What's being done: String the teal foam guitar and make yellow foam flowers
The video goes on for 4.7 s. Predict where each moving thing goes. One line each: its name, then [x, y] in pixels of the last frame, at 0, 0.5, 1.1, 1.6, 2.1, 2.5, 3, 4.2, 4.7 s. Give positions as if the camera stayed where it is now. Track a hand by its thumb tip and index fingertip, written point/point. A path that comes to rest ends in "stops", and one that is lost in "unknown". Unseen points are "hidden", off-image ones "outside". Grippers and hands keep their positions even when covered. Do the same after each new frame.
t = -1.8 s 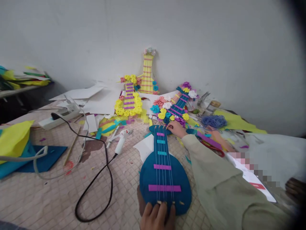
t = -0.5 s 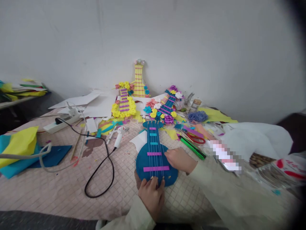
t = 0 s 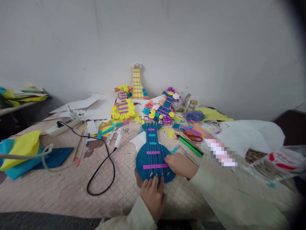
light blue yarn strand: [161, 148] [164, 157] [164, 162] [167, 165] [166, 180] [173, 183] [172, 181] [176, 185] [180, 177]
left hand: [164, 195]/[165, 179] [162, 152]/[167, 151] [168, 158]/[168, 157] [168, 158]/[168, 156] [168, 157]/[168, 157] [168, 157]/[168, 157] [168, 157]/[168, 157] [170, 200]/[177, 187] [170, 196]/[176, 183]
right hand: [169, 163]/[169, 164] [170, 164]/[168, 165] [170, 165]/[166, 168] [173, 169]/[169, 172] [170, 190]/[165, 192] [177, 190]/[177, 198] [175, 185]/[178, 193] [175, 193]/[176, 200] [181, 178]/[182, 186]

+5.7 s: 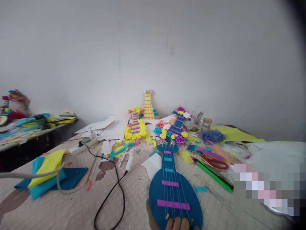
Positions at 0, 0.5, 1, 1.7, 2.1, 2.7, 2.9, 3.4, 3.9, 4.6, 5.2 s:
light blue yarn strand: hidden hidden outside [199, 227] [203, 226] [201, 221] [200, 224] outside [204, 229] [204, 220] [194, 196]

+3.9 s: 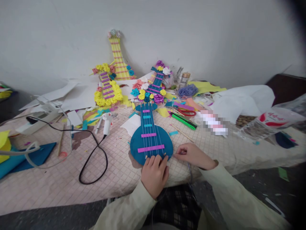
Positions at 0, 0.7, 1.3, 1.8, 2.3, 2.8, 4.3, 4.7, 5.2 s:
teal foam guitar: [150, 137] [150, 138] [149, 138] [150, 138] [150, 138] [149, 137] [149, 138] [151, 137] [145, 123]
light blue yarn strand: [173, 156] [173, 151] [168, 139] [163, 129] [161, 123] [158, 120] [156, 123] [158, 119] [163, 112]
left hand: [166, 167]/[169, 157] [166, 167]/[168, 157] [166, 167]/[168, 156] [166, 169]/[169, 158] [165, 168]/[168, 159] [162, 161]/[167, 159] [167, 169]/[168, 159] [160, 176]/[166, 169] [140, 170]/[146, 165]
right hand: [175, 155]/[178, 158] [175, 151]/[178, 154] [168, 135]/[169, 135] [161, 121]/[162, 121] [158, 107]/[158, 106] [152, 102]/[152, 100] [145, 103]/[145, 103] [149, 98]/[149, 99] [173, 89]/[173, 90]

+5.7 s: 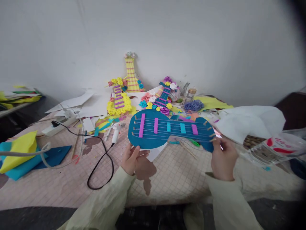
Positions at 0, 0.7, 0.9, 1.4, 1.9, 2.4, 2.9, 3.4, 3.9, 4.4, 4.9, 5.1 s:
teal foam guitar: [164, 130] [161, 145] [159, 146] [159, 147] [159, 147] [159, 147] [158, 148] [158, 147] [158, 147] [157, 145] stops
light blue yarn strand: [172, 142] [178, 176] [173, 180] [173, 180] [173, 181] [173, 180] [175, 187] [178, 188] [187, 180] [190, 172] stops
left hand: [141, 146]/[138, 142] [136, 137]/[136, 135] [137, 136]/[137, 137] [143, 138]/[140, 140] [142, 137]/[140, 139] [142, 137]/[141, 138] [142, 139]/[142, 138] [142, 139]/[142, 138] [142, 139]/[142, 138] [142, 138]/[142, 137] [182, 164]/[182, 164] [183, 166]/[183, 167]

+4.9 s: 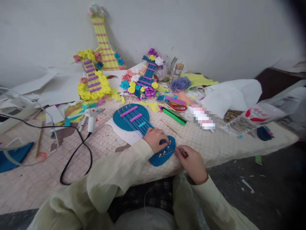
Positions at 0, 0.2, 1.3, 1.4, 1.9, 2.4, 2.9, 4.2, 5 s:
light blue yarn strand: [175, 149] [176, 149] [175, 142] [173, 141] [168, 136] [168, 136] [168, 134] [208, 152] [189, 150]
left hand: [167, 145]/[167, 144] [168, 146]/[168, 147] [166, 148]/[167, 150] [166, 148]/[167, 150] [166, 148]/[167, 149] [167, 148]/[168, 146] [168, 138]/[167, 138] [170, 139]/[169, 140] [170, 139]/[168, 140]
right hand: [177, 150]/[176, 152] [177, 150]/[176, 152] [176, 142]/[176, 144] [175, 140]/[174, 143] [168, 137]/[169, 140] [167, 138]/[169, 140] [167, 136]/[169, 140] [223, 160]/[220, 155] [197, 154]/[199, 159]

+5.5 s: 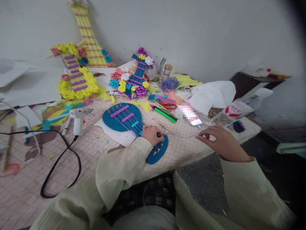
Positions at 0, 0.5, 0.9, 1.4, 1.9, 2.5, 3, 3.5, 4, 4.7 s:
light blue yarn strand: [186, 137] [195, 140] [193, 139] [180, 143] [173, 150] [152, 153] [153, 158] [154, 160] [157, 160] [164, 161]
left hand: [163, 138]/[161, 138] [163, 137]/[161, 138] [163, 138]/[161, 138] [161, 138]/[161, 138] [162, 139]/[162, 138] [163, 139]/[162, 139] [162, 139]/[162, 139] [162, 141]/[162, 140] [162, 141]/[163, 140] [159, 152]/[162, 150]
right hand: [196, 138]/[199, 138] [165, 134]/[164, 135] [163, 131]/[162, 133] [158, 145]/[155, 141] [153, 152]/[149, 151] [150, 163]/[145, 163] [153, 168]/[150, 169] [155, 169]/[152, 169] [160, 168]/[156, 164] [168, 164]/[164, 162]

